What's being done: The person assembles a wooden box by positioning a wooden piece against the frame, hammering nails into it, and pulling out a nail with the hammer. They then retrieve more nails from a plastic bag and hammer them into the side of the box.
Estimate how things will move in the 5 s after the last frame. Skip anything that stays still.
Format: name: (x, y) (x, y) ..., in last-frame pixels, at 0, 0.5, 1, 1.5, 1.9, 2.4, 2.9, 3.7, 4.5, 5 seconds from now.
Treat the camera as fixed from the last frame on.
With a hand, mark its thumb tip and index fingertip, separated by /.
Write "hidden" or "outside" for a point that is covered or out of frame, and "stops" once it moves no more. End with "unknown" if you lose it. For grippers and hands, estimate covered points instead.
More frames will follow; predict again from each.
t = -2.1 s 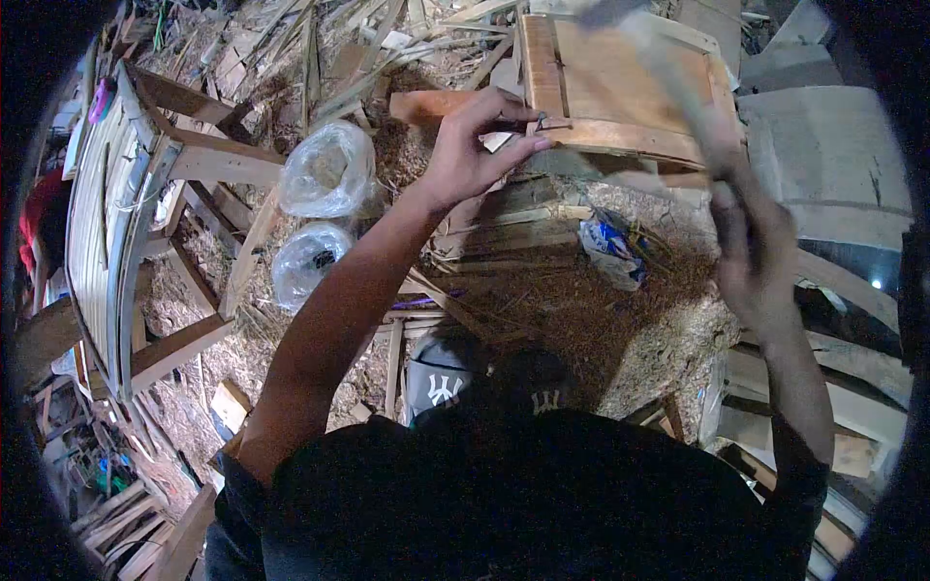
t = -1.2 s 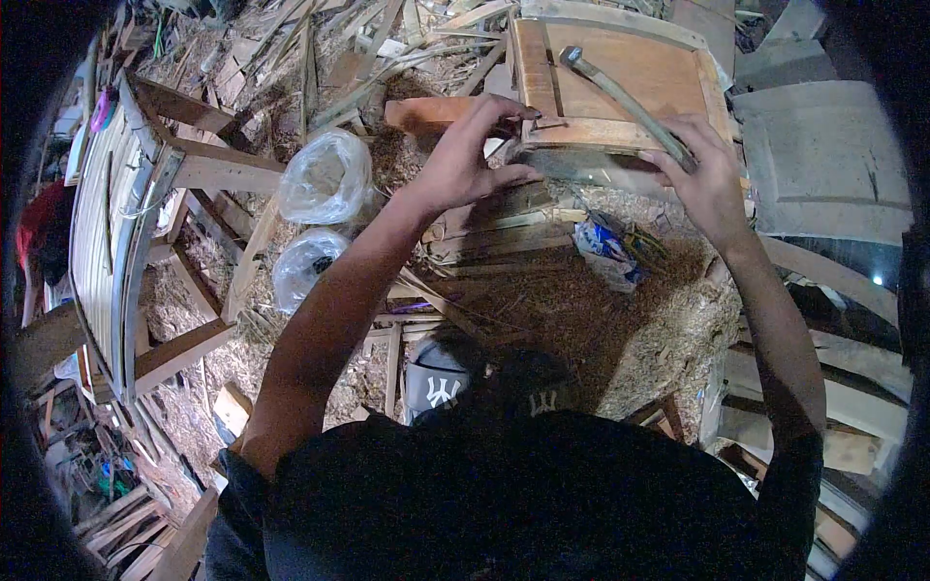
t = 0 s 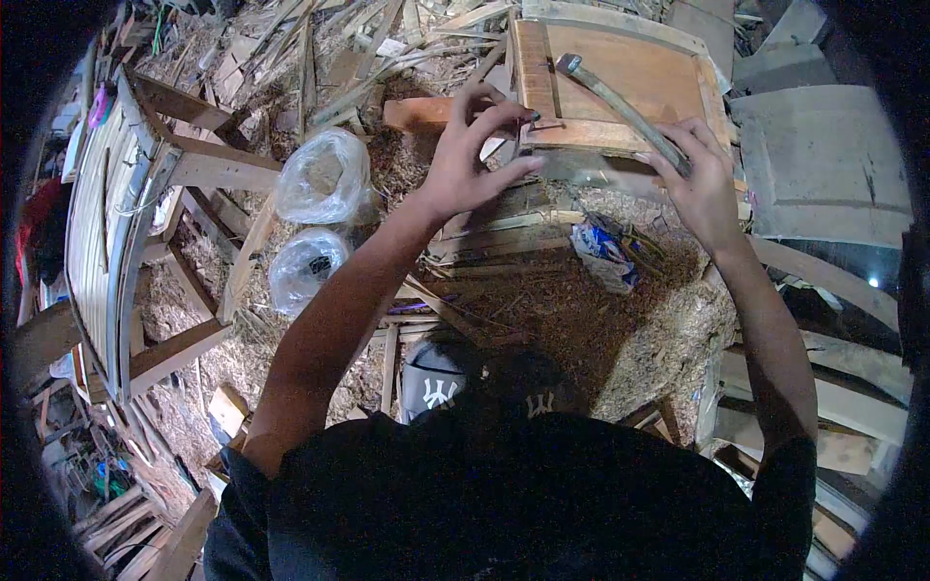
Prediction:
hammer with wooden handle: (613, 100) (613, 99) (615, 101) (642, 83) (595, 142) (736, 98) (603, 148) (667, 119) (781, 91) (604, 154)
wooden box with panel frame: (618, 90) (616, 86) (616, 86) (610, 78) stops
left hand: (531, 153)/(523, 106) (543, 129)/(554, 118) (546, 133)/(557, 119) (542, 138)/(550, 124) stops
right hand: (651, 153)/(658, 124) (648, 154)/(656, 126) (653, 155)/(657, 123) (678, 165)/(671, 123) (668, 209)/(635, 152) (705, 216)/(683, 149) (683, 225)/(638, 154) (701, 229)/(681, 150) (709, 215)/(690, 155) (690, 222)/(660, 165)

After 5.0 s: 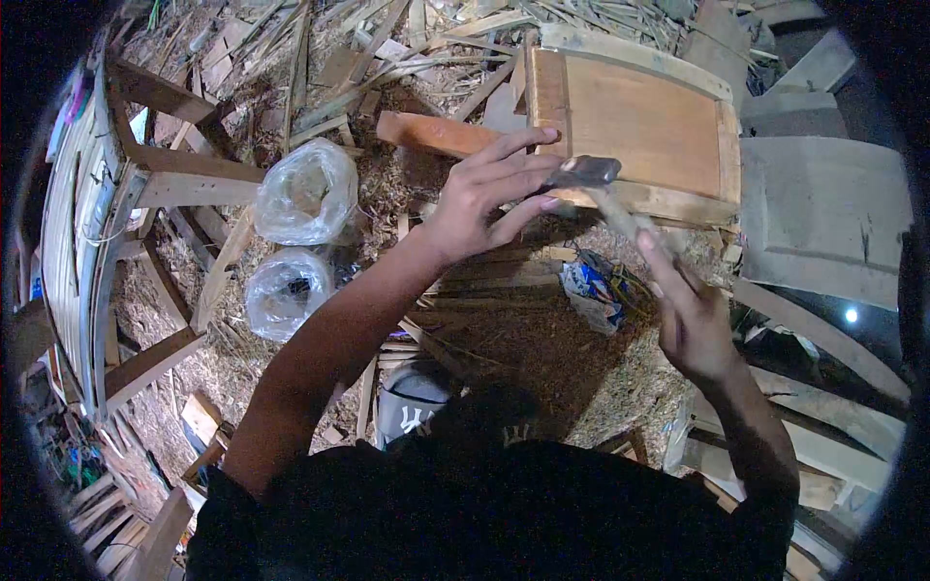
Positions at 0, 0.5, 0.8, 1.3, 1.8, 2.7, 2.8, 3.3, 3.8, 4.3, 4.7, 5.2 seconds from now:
hammer with wooden handle: (616, 214) (673, 171) (628, 198) (810, 181) (611, 207) (697, 173) (640, 190) (630, 196) (815, 200) (611, 213) (624, 209) (787, 190)
left hand: (549, 193)/(562, 171) (554, 194)/(562, 170) (552, 194)/(564, 174) (554, 195)/(564, 172) (551, 194)/(563, 171) (555, 198)/(568, 172) (554, 200)/(553, 148) (550, 204)/(532, 121) (554, 207)/(540, 122) (549, 203)/(536, 123) (552, 205)/(538, 125) (556, 215)/(550, 130)
right hand: (691, 293)/(675, 240) (689, 286)/(694, 225) (691, 283)/(675, 219) (722, 288)/(744, 222) (690, 284)/(692, 230) (702, 275)/(700, 222) (689, 277)/(682, 221) (682, 292)/(672, 240) (722, 296)/(748, 232) (681, 289)/(659, 237) (682, 284)/(673, 240) (717, 285)/(721, 230)

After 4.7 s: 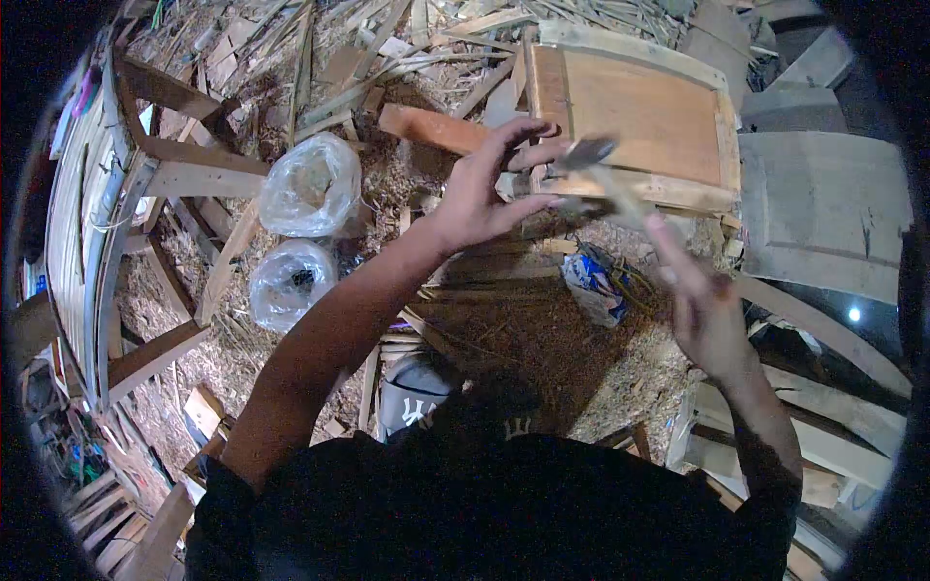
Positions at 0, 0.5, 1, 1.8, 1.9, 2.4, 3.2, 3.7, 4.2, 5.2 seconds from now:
hammer with wooden handle: (620, 196) (782, 174) (600, 211) (668, 164) (655, 163) (655, 165) (662, 153) (662, 147) (662, 153) (661, 155)
left hand: (551, 195)/(537, 116) (556, 204)/(548, 121) (551, 205)/(545, 121) (539, 190)/(551, 115) (538, 183)/(539, 112) (531, 184)/(528, 116) (538, 195)/(539, 133) (537, 191)/(538, 137) stops
right hand: (680, 270)/(669, 224) (715, 270)/(717, 215) (676, 280)/(655, 226) (674, 221)/(688, 173) (667, 213)/(679, 167) (666, 212)/(674, 168) (666, 201)/(671, 177) stops

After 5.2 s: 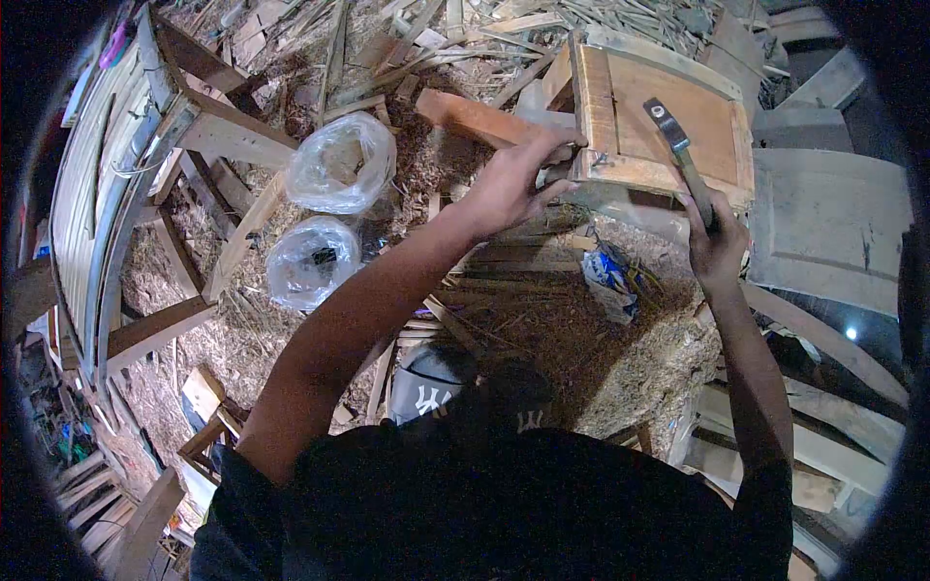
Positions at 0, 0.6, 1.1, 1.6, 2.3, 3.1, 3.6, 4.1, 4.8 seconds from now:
hammer with wooden handle: (684, 160) (683, 159) (679, 162) (673, 162) (669, 169) (648, 202) (745, 191) (648, 209) (649, 211)
left hand: (566, 182)/(577, 134) (572, 183)/(579, 133) (574, 186)/(576, 133) (597, 194)/(600, 139) (597, 177)/(618, 147) (594, 179)/(614, 133) (597, 180)/(614, 137) stops
right hand: (685, 196)/(692, 183) (686, 195)/(692, 182) (686, 197)/(691, 180) (688, 201)/(693, 172) (687, 208)/(693, 177) (682, 264)/(673, 250) (718, 258)/(707, 248) (694, 273)/(702, 262) (705, 276)/(704, 250)

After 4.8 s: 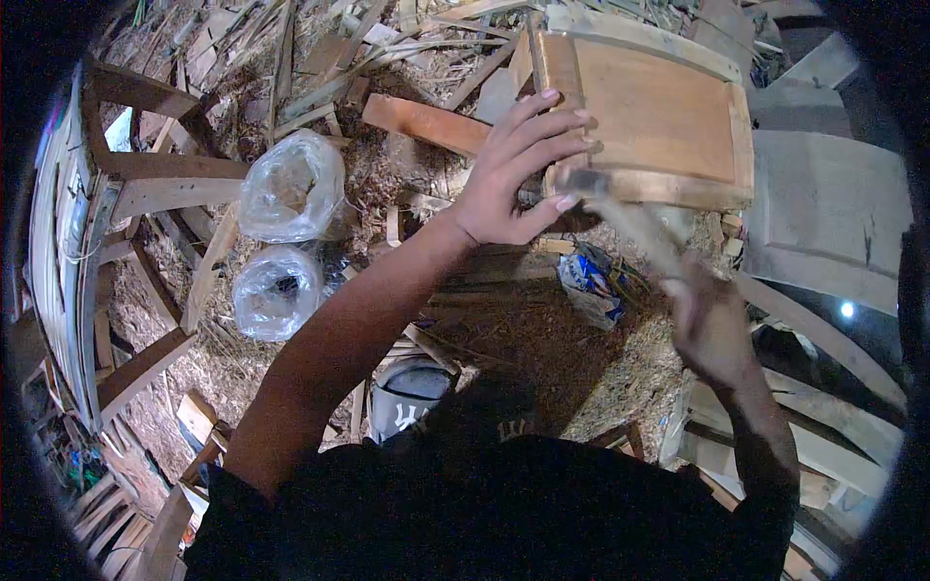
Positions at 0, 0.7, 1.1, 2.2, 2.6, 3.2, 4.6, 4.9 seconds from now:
hammer with wooden handle: (628, 221) (833, 278) (628, 214) (628, 217) (628, 215) (700, 234) (660, 137) (645, 131)
right hand: (691, 297)/(692, 265) (730, 293)/(721, 278) (703, 278)/(699, 261) (680, 277)/(679, 260) (680, 280)/(688, 259) (692, 284)/(697, 264) (663, 218)/(684, 168) (657, 200)/(671, 168)

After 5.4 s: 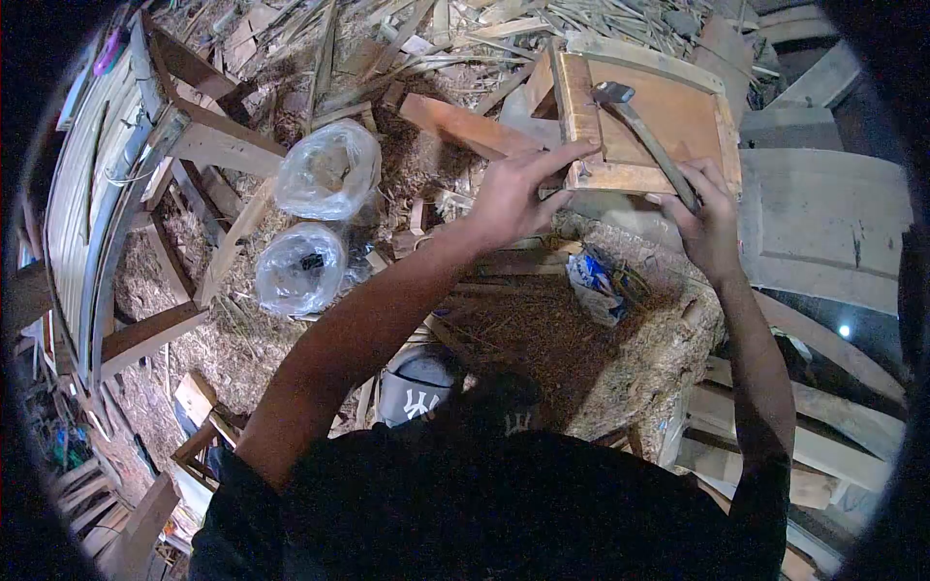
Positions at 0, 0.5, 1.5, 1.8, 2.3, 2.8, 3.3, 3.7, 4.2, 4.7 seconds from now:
hammer with wooden handle: (644, 137) (647, 130) (641, 138) (678, 151) (631, 208) (623, 216) (730, 176) (753, 184) (845, 223) (621, 223)
right hand: (659, 195)/(668, 164) (661, 195)/(670, 163) (657, 197)/(668, 168) (678, 209)/(688, 182) (660, 283)/(652, 262) (664, 283)/(661, 280) (714, 276)/(709, 270) (723, 277)/(705, 271) (749, 284)/(721, 282) (684, 285)/(681, 281)

